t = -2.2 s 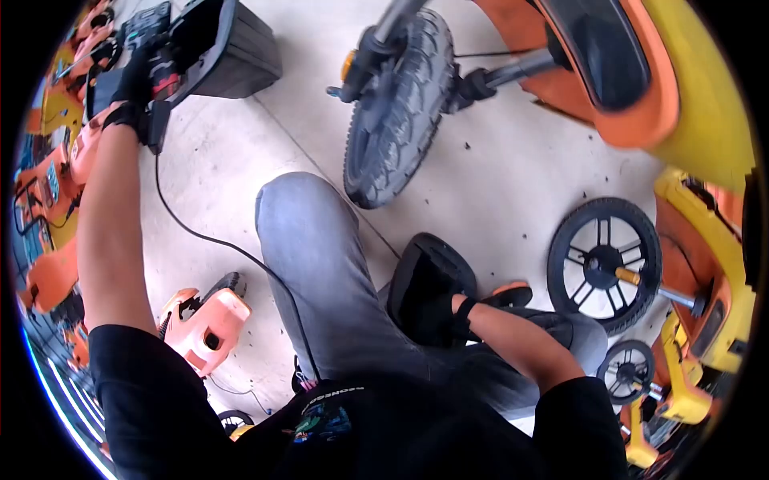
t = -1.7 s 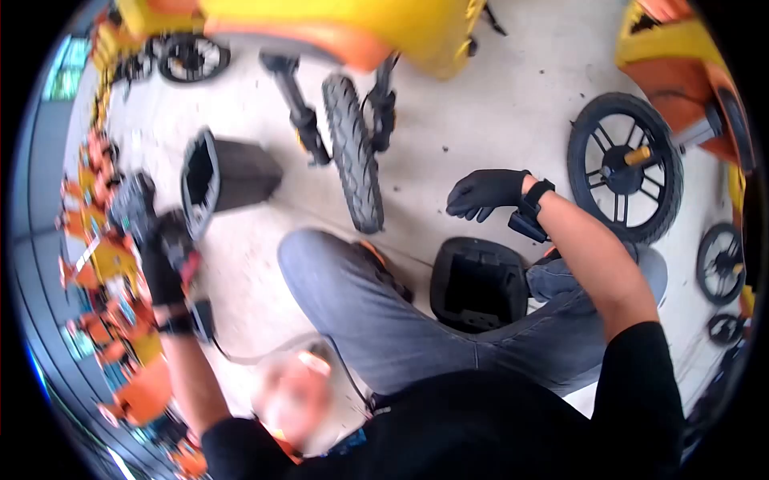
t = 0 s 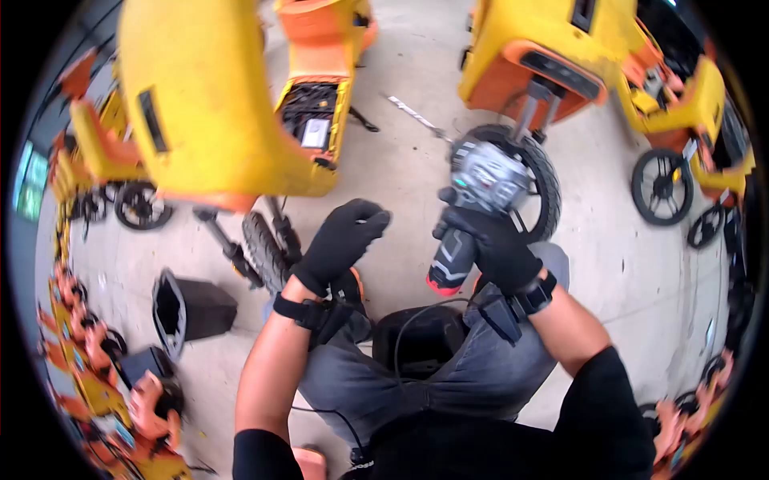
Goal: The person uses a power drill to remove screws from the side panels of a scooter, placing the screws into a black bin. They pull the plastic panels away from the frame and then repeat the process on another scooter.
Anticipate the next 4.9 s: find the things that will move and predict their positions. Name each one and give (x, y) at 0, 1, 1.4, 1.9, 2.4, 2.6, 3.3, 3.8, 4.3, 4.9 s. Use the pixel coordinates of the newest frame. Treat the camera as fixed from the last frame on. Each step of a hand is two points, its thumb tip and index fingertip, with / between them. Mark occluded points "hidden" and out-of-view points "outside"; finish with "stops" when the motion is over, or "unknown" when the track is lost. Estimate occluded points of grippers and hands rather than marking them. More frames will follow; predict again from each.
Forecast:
grey cordless drill: (477, 206) (516, 185) (521, 186) (520, 180) (516, 193) (507, 195) (447, 203) (428, 217) stops
left hand: (384, 216)/(383, 216) (473, 94)/(458, 63) (463, 89)/(468, 68) (465, 90)/(462, 71) (448, 68)/(443, 35) (364, 109)/(372, 70) (375, 168)/(384, 167) (374, 186)/(379, 184) (383, 196)/(381, 187) (384, 196)/(382, 185)
right hand: (452, 221)/(447, 207) (497, 184)/(490, 183) (495, 198)/(492, 196) (492, 204)/(494, 191) (503, 195)/(492, 190) (496, 203)/(483, 198) (437, 214)/(428, 202) (423, 222)/(412, 216) stops

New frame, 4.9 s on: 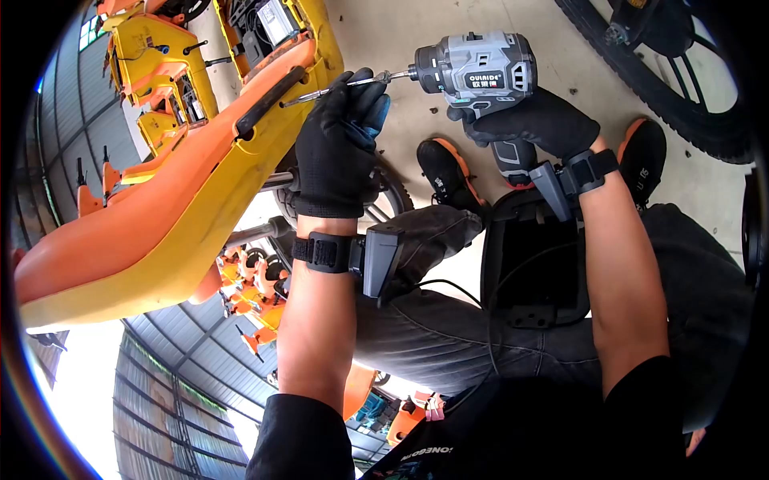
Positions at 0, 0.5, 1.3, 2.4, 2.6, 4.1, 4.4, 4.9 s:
grey cordless drill: (490, 91) (515, 82) (521, 67) (528, 183) (531, 184) (523, 179) (523, 177) (521, 172)
yellow scooter front fairing panel: (186, 254) (177, 256) (150, 276) (156, 286) (156, 285) (151, 280) stops
left hand: (380, 100)/(369, 74) (282, 134)/(296, 126) (322, 152)/(322, 145) (285, 131)/(294, 113) (287, 132)/(295, 114) (286, 134)/(300, 118) (287, 131)/(298, 115) (287, 132)/(303, 120)
right hand: (478, 123)/(456, 93) (499, 103)/(480, 80) (500, 95)/(483, 66) (506, 213)/(494, 174) (509, 214)/(496, 174) (503, 209)/(490, 167) (502, 212)/(489, 169) (506, 214)/(498, 164)

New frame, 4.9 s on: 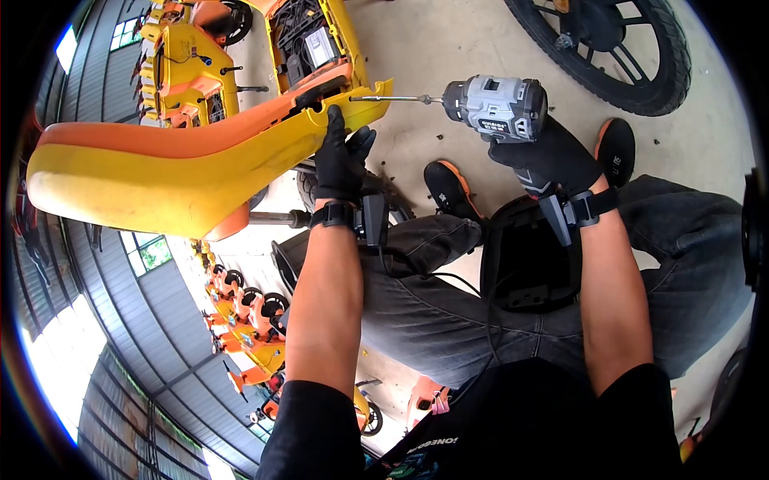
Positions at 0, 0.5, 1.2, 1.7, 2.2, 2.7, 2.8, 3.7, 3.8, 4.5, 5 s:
grey cordless drill: (505, 122) (506, 118) (509, 122) (512, 121) (545, 95) outside outside (434, 5) (428, 6) (500, 46) (528, 81)
yellow scooter front fairing panel: (186, 187) (187, 189) (187, 188) (186, 189) (127, 175) stops
left hand: (334, 109)/(343, 110) (333, 109)/(346, 110) (334, 108)/(345, 109) (335, 108)/(343, 108) (376, 119)/(375, 115) (511, 253)/(502, 234) (521, 276)/(518, 259) (315, 279)/(272, 246) (150, 295)/(117, 279) (31, 203)/(32, 190) (33, 203)/(45, 197)
right hand: (499, 150)/(489, 124) (495, 147)/(488, 127) (495, 149)/(487, 128) (501, 146)/(492, 126) (521, 101)/(509, 82) outside outside (406, 24)/(418, 35) (401, 32)/(413, 36) (502, 65)/(507, 68) (531, 94)/(529, 88)

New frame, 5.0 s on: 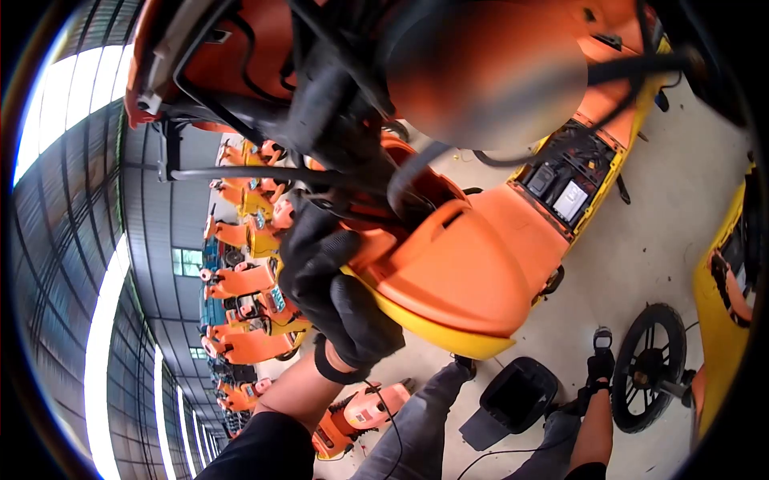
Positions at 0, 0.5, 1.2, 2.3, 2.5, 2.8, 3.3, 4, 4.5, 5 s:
grey cordless drill: (602, 348) (605, 348) hidden (567, 447) (573, 442) (569, 437) (486, 427) (330, 358) (343, 296) (392, 278)
black plastic bin: (514, 398) (514, 398) (514, 398) (514, 398) (511, 395) (513, 397) (513, 396) (373, 347) (319, 335) (323, 343)
scooter handlebar with open orange cover: (336, 72) (370, 45) (371, 51) outside outside outside outside outside hidden hidden
left hand: (349, 272)/(351, 228) (358, 274)/(354, 243) (408, 287)/(385, 247) (458, 402)/(457, 401) (492, 405)/(489, 407) (492, 400)/(494, 404) (484, 426)/(483, 422) (346, 380)/(348, 374) (296, 354)/(299, 354) (295, 356)/(294, 354)
right hand: (595, 354)/(598, 350) (598, 354)/(599, 356) (538, 410)/(546, 406) (545, 459)/(556, 457) (557, 455)/(564, 459) (554, 451)/(560, 456) (474, 441)/(481, 437) (333, 366)/(340, 359) (344, 286)/(338, 295) (389, 275)/(391, 272)

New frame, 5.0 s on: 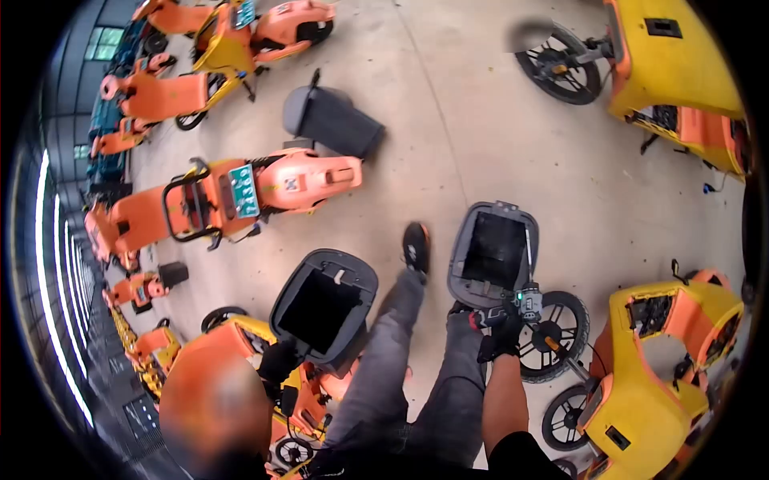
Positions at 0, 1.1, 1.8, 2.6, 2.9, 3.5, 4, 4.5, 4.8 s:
grey cordless drill: (514, 310) outside outside outside (544, 115) (542, 316) (554, 381) (578, 377) (587, 345)
black plastic bin: (323, 307) (310, 268) (326, 171) (322, 42) (358, 41) (492, 52) (622, 193) (641, 220) (621, 205)
black plastic bin: (493, 254) (423, 9) outside outside stops
left hand: (302, 353)/(295, 344) (287, 312)/(289, 322) (289, 189)/(299, 196) (282, 59)/(287, 69) (308, 62)/(310, 67) (433, 41)/(434, 49) (586, 146)/(583, 155) (617, 186)/(615, 191) (593, 185)/(590, 181)
right hand: (507, 298)/(511, 296) (435, 6)/(431, 0) outside outside (522, 120)/(530, 133) (523, 311)/(520, 317) (541, 373)/(537, 379) (568, 372)/(561, 378) (576, 340)/(575, 343)

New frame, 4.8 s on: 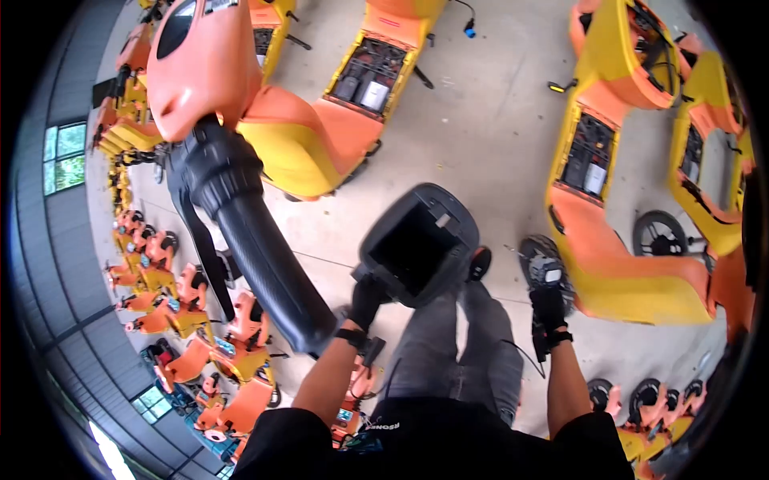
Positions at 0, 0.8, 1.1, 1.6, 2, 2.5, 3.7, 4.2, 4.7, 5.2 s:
grey cordless drill: (547, 278) (523, 228) (528, 221) (538, 223) (522, 233) (526, 258) (494, 241) (505, 235) (507, 229) (486, 213)
black plastic bin: (418, 245) (443, 230) (444, 236) (444, 234) (438, 235) (443, 220) (428, 251) (427, 249) (430, 250) (432, 262)
left hand: (386, 283)/(385, 280) (394, 252)/(408, 258) (416, 268)/(415, 267) (420, 259)/(418, 263) (408, 251)/(407, 260) (423, 233)/(421, 235) (422, 264)/(422, 270) (430, 274)/(434, 266) (431, 272)/(431, 270) (468, 240)/(481, 232)
right hand: (531, 292)/(535, 291) (510, 229)/(508, 226) (518, 223)/(512, 221) (527, 224)/(524, 224) (514, 232)/(510, 229) (511, 262)/(510, 260) (485, 250)/(490, 252) (498, 228)/(502, 226) (501, 226)/(500, 223) (477, 231)/(496, 219)

